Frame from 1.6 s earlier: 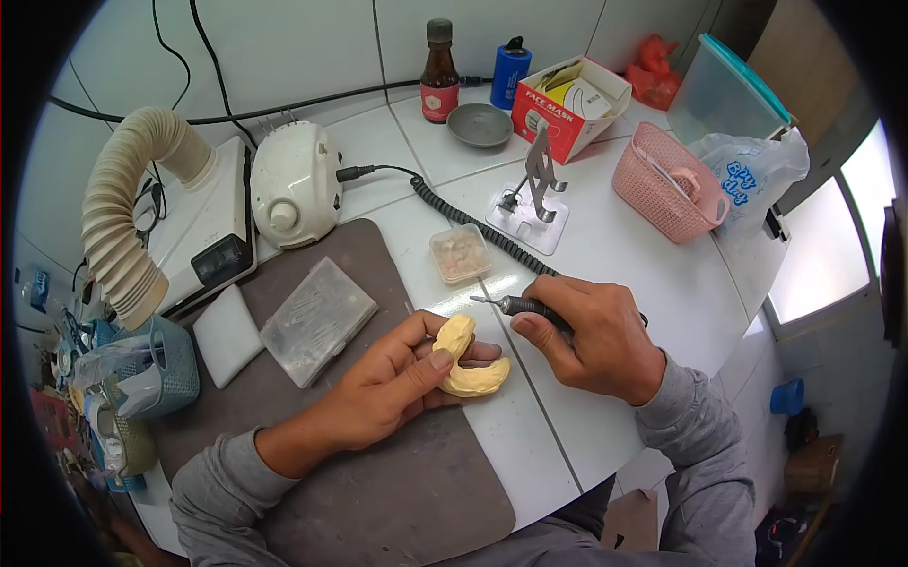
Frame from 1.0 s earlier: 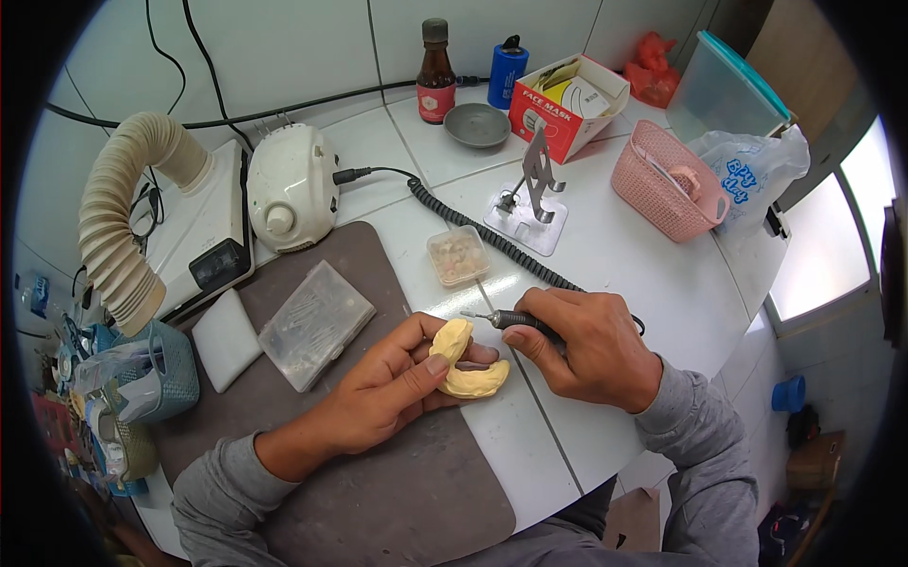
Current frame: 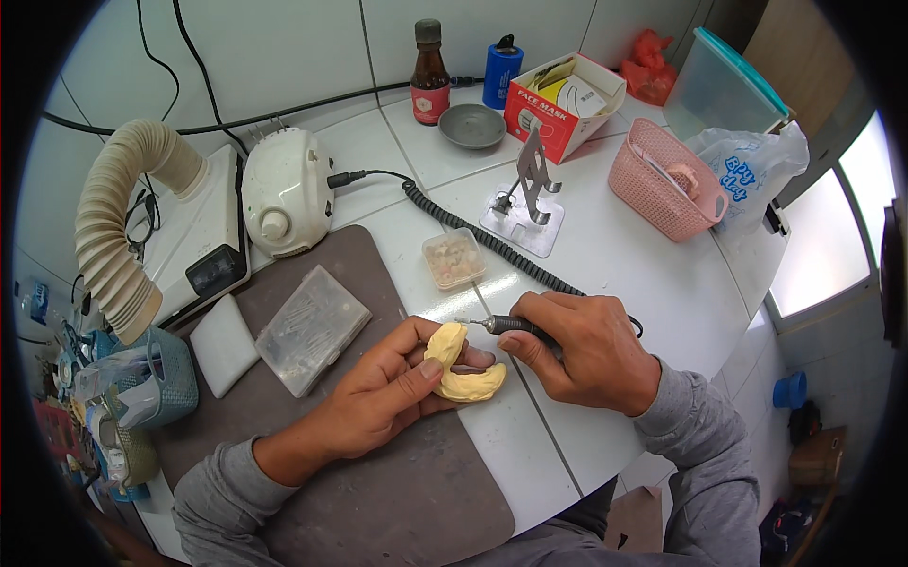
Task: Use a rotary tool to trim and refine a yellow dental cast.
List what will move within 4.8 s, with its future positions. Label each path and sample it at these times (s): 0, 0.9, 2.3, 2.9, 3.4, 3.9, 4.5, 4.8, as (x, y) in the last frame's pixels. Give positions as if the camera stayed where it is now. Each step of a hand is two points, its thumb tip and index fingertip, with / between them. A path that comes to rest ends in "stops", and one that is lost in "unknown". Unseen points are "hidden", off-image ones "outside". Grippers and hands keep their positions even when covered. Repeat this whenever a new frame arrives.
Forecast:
black corded rotary handpiece: (516, 325) (516, 323) (532, 325) (525, 338) (519, 344) stops
right hand: (507, 343)/(526, 328) (502, 341)/(532, 332) (514, 338)/(544, 333) (511, 354)/(539, 342) (511, 360)/(533, 346) (503, 362)/(533, 349) (510, 364)/(529, 349) (501, 367)/(530, 351)

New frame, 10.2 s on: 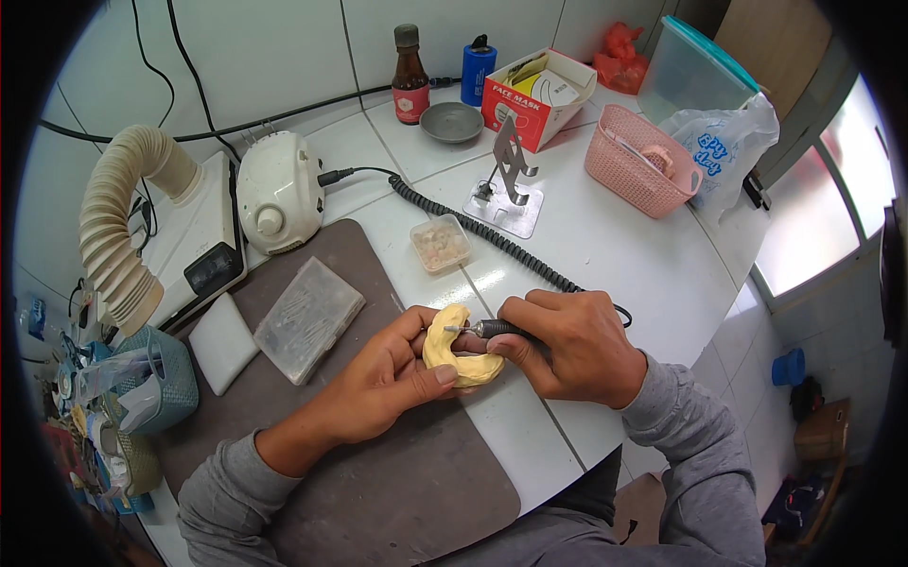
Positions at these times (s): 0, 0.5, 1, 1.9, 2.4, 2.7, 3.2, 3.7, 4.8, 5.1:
yellow dental cast: (445, 356) (446, 357) (446, 357) (446, 358) (444, 357) (444, 354) (443, 348) (432, 341) stops
black corded rotary handpiece: (505, 327) (504, 330) (505, 329) (504, 330) (503, 331) (519, 295) (522, 280) (498, 298) (492, 309) (489, 308)
left hand: (454, 369)/(467, 324) (454, 371)/(467, 324) (454, 370)/(467, 325) (455, 373)/(468, 325) (454, 372)/(465, 322) (456, 365)/(464, 316) (427, 320)/(457, 310) (412, 319)/(442, 307) (418, 329)/(445, 314) (418, 329)/(446, 314)

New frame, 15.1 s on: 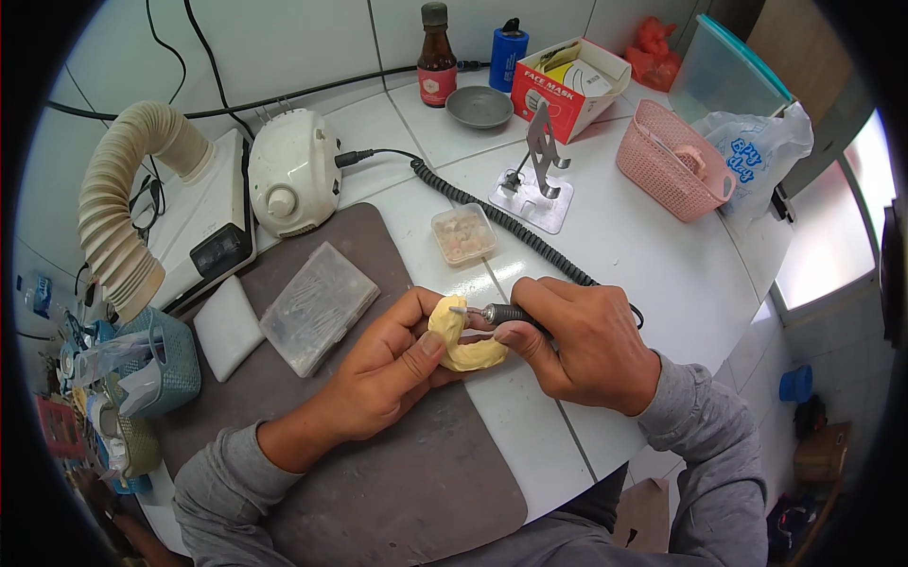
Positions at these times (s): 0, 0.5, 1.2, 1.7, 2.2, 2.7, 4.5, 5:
black corded rotary handpiece: (514, 313) (513, 314) (514, 312) (515, 314) (513, 315) (526, 299) (521, 309) (521, 309)
right hand: (495, 335)/(530, 318) (496, 336)/(531, 319) (496, 334)/(531, 317) (497, 333)/(533, 319) (497, 335)/(535, 320) (511, 315)/(544, 306) (504, 325)/(541, 316) (505, 326)/(540, 317)

